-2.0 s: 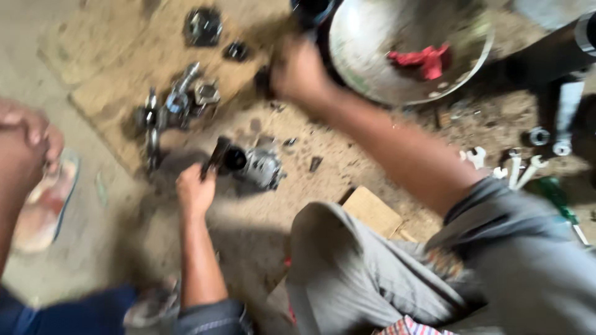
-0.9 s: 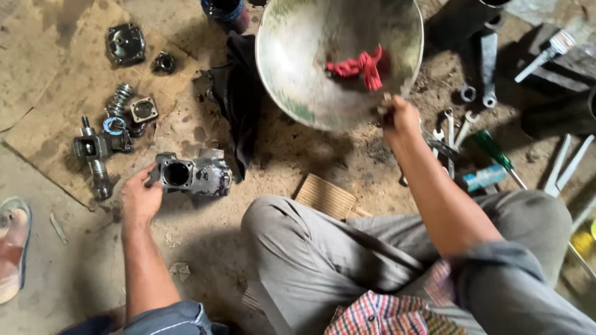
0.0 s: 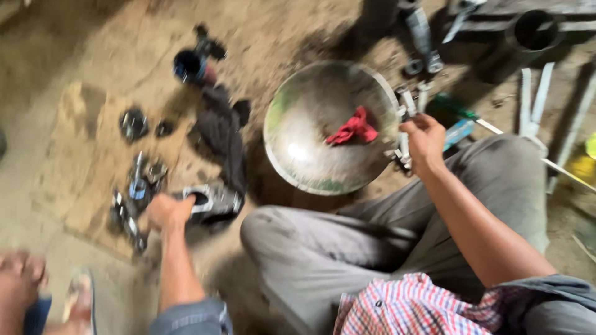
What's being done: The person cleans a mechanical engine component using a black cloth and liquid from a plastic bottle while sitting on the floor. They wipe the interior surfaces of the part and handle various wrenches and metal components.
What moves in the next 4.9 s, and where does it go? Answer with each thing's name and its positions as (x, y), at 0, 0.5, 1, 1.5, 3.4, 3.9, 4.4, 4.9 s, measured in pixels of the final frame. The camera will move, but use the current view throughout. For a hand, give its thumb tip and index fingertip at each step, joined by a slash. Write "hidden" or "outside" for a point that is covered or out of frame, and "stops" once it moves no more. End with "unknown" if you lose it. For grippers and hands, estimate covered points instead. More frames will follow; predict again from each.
metal gearbox housing: (212, 202) (246, 128) (326, 132) (319, 131) (315, 123) stops
plastic bottle of yellow liquid: hidden hidden outside outside hidden (397, 98) (433, 99) (407, 95)
green bottle cap: hidden hidden hidden outside hidden hidden hidden (256, 196)
left hand: (192, 197)/(167, 205) (229, 122)/(204, 117) (316, 112)/(296, 100) (309, 115)/(287, 107) (361, 83)/(343, 55) (320, 107)/(305, 108) (256, 177)/(245, 169) (254, 188)/(254, 190)
right hand: (402, 125)/(407, 118) (421, 97)/(431, 81) (415, 105)/(422, 89) (443, 96)/(460, 75) unknown

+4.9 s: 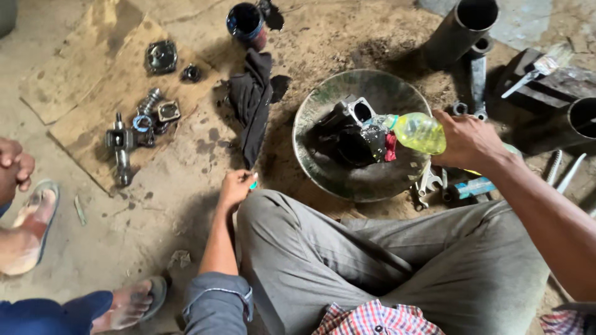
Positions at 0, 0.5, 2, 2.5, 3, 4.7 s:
plastic bottle of yellow liquid: (442, 140) (440, 154) (439, 146) (443, 145) (440, 139) outside
green bottle cap: (252, 184) (247, 142) (319, 142) (318, 143) (321, 144) hidden
left hand: (254, 175)/(252, 177) (259, 143)/(257, 140) (323, 148)/(322, 145) (323, 151)/(324, 148) (325, 152)/(325, 148) unknown
right hand: (432, 161)/(434, 114) (432, 174)/(429, 128) (430, 169)/(437, 127) (435, 168)/(444, 128) (428, 161)/(440, 120) outside

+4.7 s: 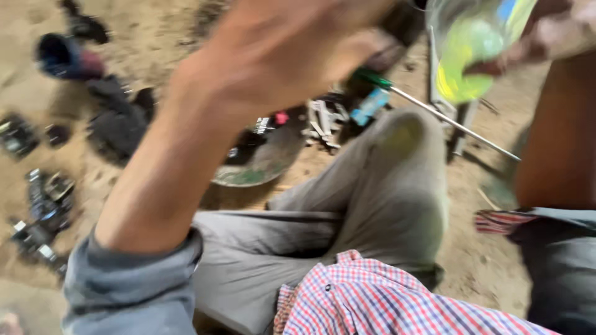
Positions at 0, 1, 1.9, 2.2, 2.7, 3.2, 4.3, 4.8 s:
metal gearbox housing: (250, 140) (238, 106) (203, 102) (218, 105) (229, 102) (233, 101) (226, 105) (228, 103)
small red rag: (280, 118) (280, 118) hidden hidden (271, 94) (185, 74) (189, 113) hidden
plastic bottle of yellow liquid: (477, 47) hidden (445, 85) stops
right hand: (476, 70)/(470, 24) (409, 54)/(415, 46) (257, 126)/(254, 113) (267, 132)/(257, 116) (289, 100)/(283, 96) (200, 89)/(203, 79) (210, 112)/(211, 110) (204, 100)/(212, 96)

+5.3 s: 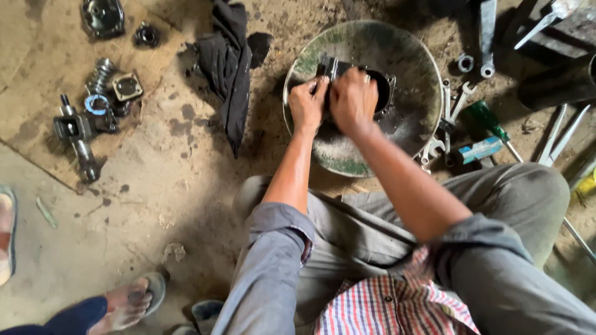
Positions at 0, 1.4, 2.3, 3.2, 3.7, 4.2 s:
small red rag: hidden (359, 133) (359, 66) (408, 103) (396, 127) (399, 90)
left hand: (325, 79)/(321, 81) (338, 78)/(321, 74) (329, 80)/(323, 90) (347, 84)/(316, 53) (355, 91)/(321, 48) (350, 93)/(314, 52)
right hand: (334, 86)/(337, 84) (363, 145)/(369, 147) (353, 67)/(358, 61) (398, 137)/(403, 112) (396, 149)/(394, 141) (393, 97)/(404, 86)

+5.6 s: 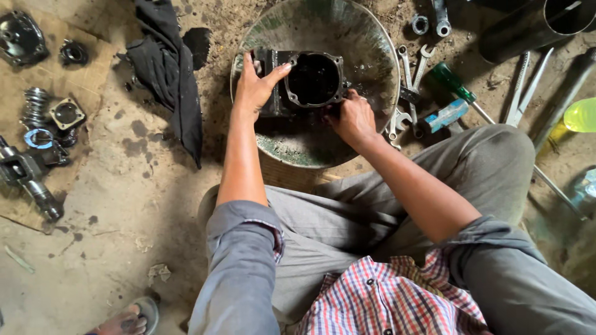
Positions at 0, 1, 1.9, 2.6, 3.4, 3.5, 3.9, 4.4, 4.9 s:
metal gearbox housing: (300, 82) (301, 91) (300, 79) (291, 80) (292, 85) (286, 86) (291, 84) (287, 82) (293, 77)
small red rag: (331, 114) (320, 124) hidden (325, 73) (298, 76) (291, 65) (298, 83) (291, 80) (318, 100)
left hand: (287, 70)/(247, 48) (269, 63)/(244, 54) (295, 60)/(276, 36) (277, 58)/(268, 56) (271, 63)/(267, 67) (273, 64)/(268, 68) (260, 59)/(262, 64) (260, 57)/(260, 62) (257, 55)/(260, 59)
right hand: (324, 116)/(333, 105) (323, 114)/(322, 114) (314, 127)/(327, 95) (332, 94)/(331, 69) (297, 94)/(292, 81) (288, 73)/(295, 63) (299, 100)/(296, 89) (300, 93)/(289, 80) (318, 120)/(315, 97)

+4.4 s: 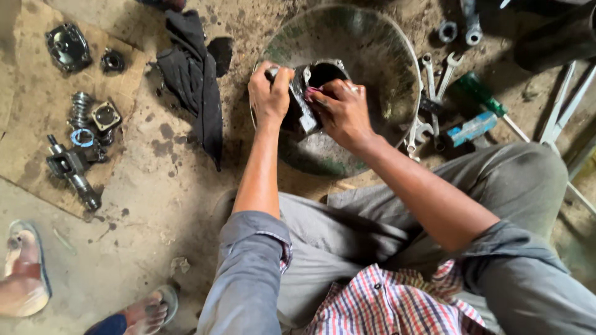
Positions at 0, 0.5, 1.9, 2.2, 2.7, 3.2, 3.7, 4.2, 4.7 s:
metal gearbox housing: (309, 96) (316, 91) (309, 87) (308, 93) (302, 96) (297, 106) (300, 102) (302, 98) (305, 94)
small red rag: (312, 95) (342, 112) (343, 89) (351, 102) (348, 91) (319, 82) (331, 77) (334, 72) (369, 74)
left hand: (284, 72)/(284, 76) (281, 70)/(284, 72) (267, 70)/(274, 72) (266, 70)/(274, 73) (263, 77)/(271, 87) (266, 80)/(274, 89) (264, 78)/(272, 84) (264, 82)/(273, 89) (266, 78)/(275, 88)
right hand: (321, 108)/(310, 95) (341, 132)/(339, 109) (329, 92)/(342, 69) (344, 113)/(354, 82) (344, 95)/(355, 87) (300, 87)/(321, 75) (329, 91)/(344, 68) (340, 70)/(332, 69) (366, 85)/(372, 65)

